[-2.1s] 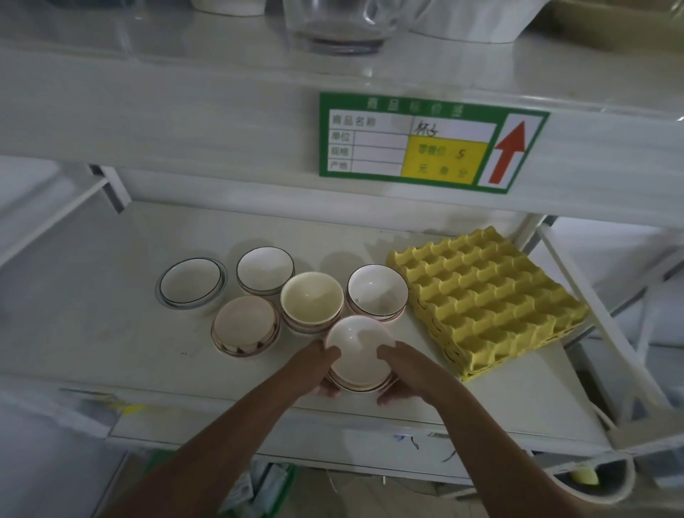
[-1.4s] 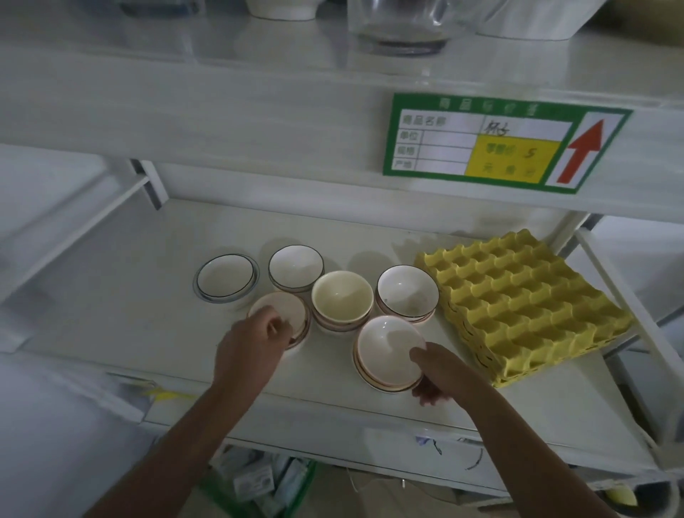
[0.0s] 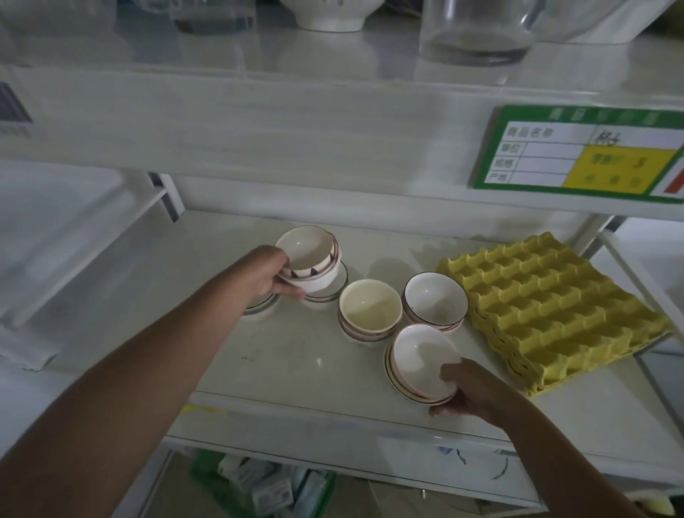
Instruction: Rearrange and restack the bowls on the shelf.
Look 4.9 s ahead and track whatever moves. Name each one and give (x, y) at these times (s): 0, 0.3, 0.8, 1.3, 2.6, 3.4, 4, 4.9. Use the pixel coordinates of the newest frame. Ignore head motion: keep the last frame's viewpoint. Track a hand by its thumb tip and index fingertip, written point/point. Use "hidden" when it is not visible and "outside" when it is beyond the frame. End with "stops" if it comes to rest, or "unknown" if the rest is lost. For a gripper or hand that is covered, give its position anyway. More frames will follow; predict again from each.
stack of bowls with pink and floral patterns: (423, 364) (423, 366) (423, 366) (423, 367) (430, 366) (449, 280) (439, 283) (443, 284)
stack of bowls with triangle pattern: (309, 257) (320, 257) (321, 265) (322, 265) (320, 265) (321, 265) (334, 266) (334, 266)
left hand: (283, 269)/(291, 267) (295, 264)/(298, 261) (293, 271)/(299, 267) (298, 271)/(300, 265) (307, 268)/(303, 268) (301, 264)/(285, 253) (330, 265)/(327, 256) (426, 282)/(417, 268)
right hand: (438, 380)/(430, 367) (438, 378)/(431, 367) (440, 380)/(429, 365) (442, 379)/(430, 365) (446, 380)/(437, 364) (470, 299)/(467, 292) (463, 297)/(463, 298) (466, 288)/(452, 291)

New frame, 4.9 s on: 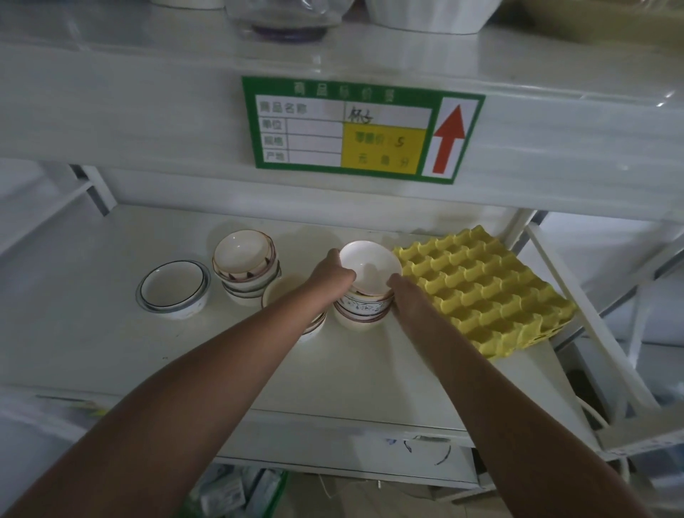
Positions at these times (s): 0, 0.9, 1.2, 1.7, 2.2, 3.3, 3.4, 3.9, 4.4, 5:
left hand: (349, 274)/(344, 261) (339, 264)/(350, 265) (342, 262)/(351, 264) (342, 261)/(350, 264) (355, 308)/(342, 265) (358, 313)/(344, 264) (355, 314)/(344, 264) (350, 313)/(341, 266) (356, 313)/(343, 263) (355, 297)/(346, 258)
right hand: (387, 280)/(379, 282) (393, 273)/(391, 264) (393, 270)/(393, 250) (391, 265)/(384, 251) (361, 333)/(383, 286) (369, 317)/(383, 281) (369, 316)/(383, 281) (371, 319)/(382, 288) (373, 312)/(389, 270) (386, 277)/(383, 264)

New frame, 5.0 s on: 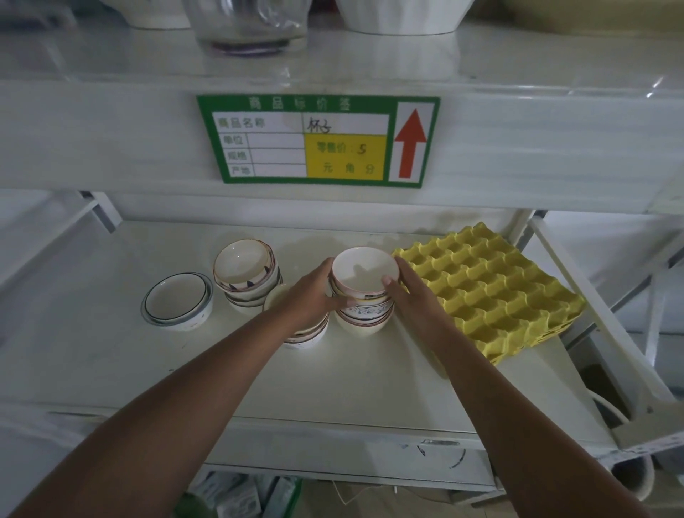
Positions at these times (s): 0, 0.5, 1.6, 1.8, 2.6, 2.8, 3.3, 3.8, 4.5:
stack of bowls with triangle pattern: (246, 269) (246, 269) (246, 269) (246, 269) (239, 267) (244, 266) (243, 266) (240, 265) (228, 265)
left hand: (355, 301)/(345, 262) (335, 289)/(317, 260) (270, 315)/(275, 297) (271, 312)/(277, 297) (213, 257)/(217, 267) (224, 261)/(223, 264) (227, 260)/(231, 265) (222, 260)/(232, 256) (226, 264)/(231, 252)
right hand: (386, 279)/(382, 266) (400, 271)/(409, 254) (315, 318)/(321, 320) (316, 318)/(322, 320) (266, 252)/(269, 266) (258, 279)/(282, 269) (273, 258)/(270, 268) (274, 253)/(272, 256) (259, 265)/(271, 243)

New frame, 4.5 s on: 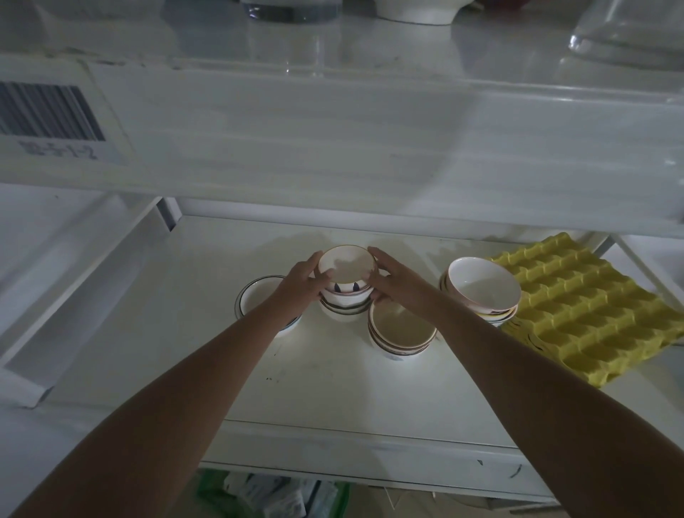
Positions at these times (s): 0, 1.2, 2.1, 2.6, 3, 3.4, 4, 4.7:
white bowl with black rim: (259, 293) (259, 293) (259, 293) (274, 300) stops
left hand: (337, 271)/(329, 257) (346, 302)/(335, 264) (267, 278)/(251, 262) (252, 295)/(251, 297) (255, 327)/(256, 297) (253, 331)/(252, 293) (257, 314)/(250, 288) (244, 318)/(257, 292)
right hand: (362, 272)/(367, 249) (364, 296)/(365, 260) (334, 252)/(341, 266) (296, 307)/(295, 316) (282, 331)/(291, 311) (282, 328)/(291, 312) (288, 312)/(298, 317) (301, 308)/(303, 307)

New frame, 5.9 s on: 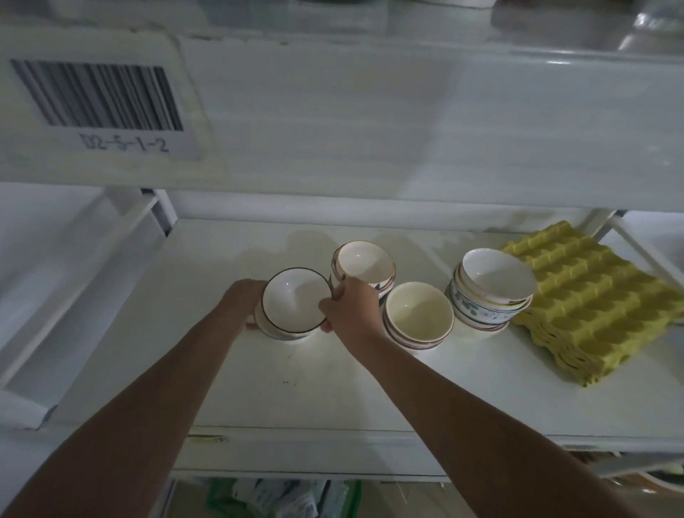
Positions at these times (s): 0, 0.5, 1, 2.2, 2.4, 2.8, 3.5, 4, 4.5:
white bowl with black rim: (297, 300) (346, 342) (348, 361) (503, 259) (500, 267) (496, 268) (490, 265) stops
white bowl with blue rim: (279, 331) (288, 311) (278, 313) (298, 330) (302, 331) (305, 332) (309, 332) stops
left hand: (270, 290)/(276, 291) (263, 315)/(271, 307) (251, 320)/(259, 312) (270, 339)/(275, 332) (274, 341)/(278, 333) (277, 342)/(281, 335) stops
right hand: (333, 312)/(331, 314) (384, 352)/(385, 348) (382, 367)/(383, 370) (537, 274)/(536, 279) (539, 281)/(535, 281) (543, 282)/(528, 284) (478, 298)/(516, 238) (481, 297)/(508, 243) (513, 268)/(518, 246)

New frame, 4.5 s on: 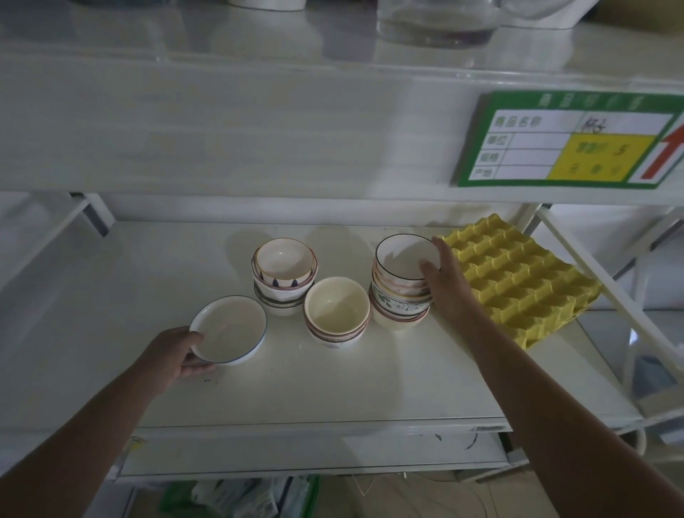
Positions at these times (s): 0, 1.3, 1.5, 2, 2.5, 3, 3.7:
white bowl with blue rim: (228, 330) (320, 292) (335, 288) (337, 297) (336, 295) (321, 299) (321, 299)
left hand: (202, 340)/(208, 333) (286, 288)/(294, 292) (304, 284)/(306, 289) (304, 291)/(306, 295) (303, 290)/(306, 290) (253, 264)/(250, 267) (274, 285)/(263, 255)
right hand: (422, 260)/(431, 239) (360, 291)/(350, 302) (367, 296)/(360, 303) (369, 305)/(363, 319) (372, 301)/(364, 322) (337, 250)/(335, 255) (279, 287)/(301, 254)

